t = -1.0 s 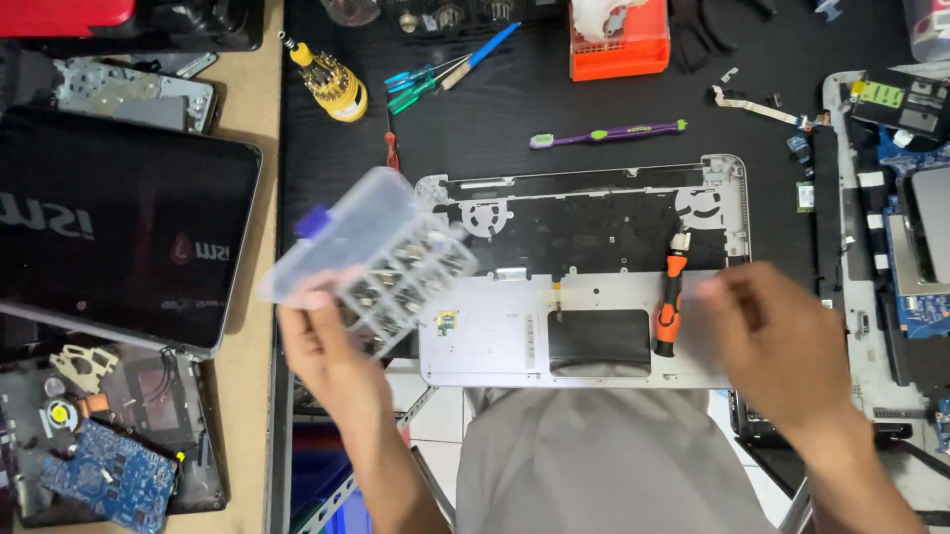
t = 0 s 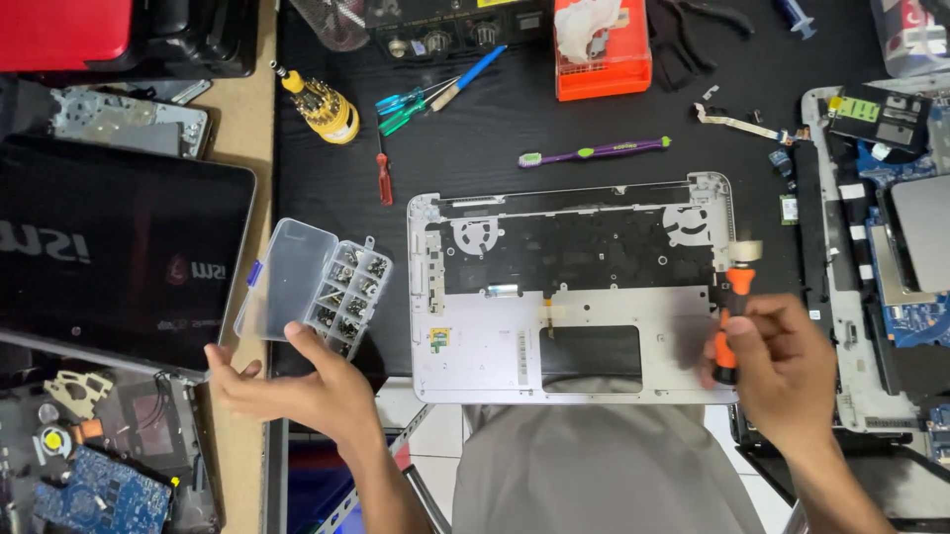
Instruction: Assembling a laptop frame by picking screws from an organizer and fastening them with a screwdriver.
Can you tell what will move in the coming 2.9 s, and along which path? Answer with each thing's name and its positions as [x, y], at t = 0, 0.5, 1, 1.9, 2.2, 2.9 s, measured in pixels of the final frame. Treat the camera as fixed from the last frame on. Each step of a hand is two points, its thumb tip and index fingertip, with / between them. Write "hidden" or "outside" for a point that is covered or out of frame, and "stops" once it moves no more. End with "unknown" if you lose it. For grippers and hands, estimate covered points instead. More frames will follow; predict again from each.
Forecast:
orange and black screwdriver: [733, 314] [705, 302] [710, 283] [714, 289] [746, 283] [823, 296]
left hand: [284, 327]/[211, 348] [537, 308]/[526, 268] [546, 312]/[534, 273] [651, 193]/[659, 188] [721, 116]/[750, 117] [787, 132]/[802, 95]
right hand: [736, 320]/[734, 330] [705, 310]/[698, 284] [710, 289]/[704, 268] [723, 288]/[692, 269] [754, 281]/[717, 265] [803, 291]/[788, 287]

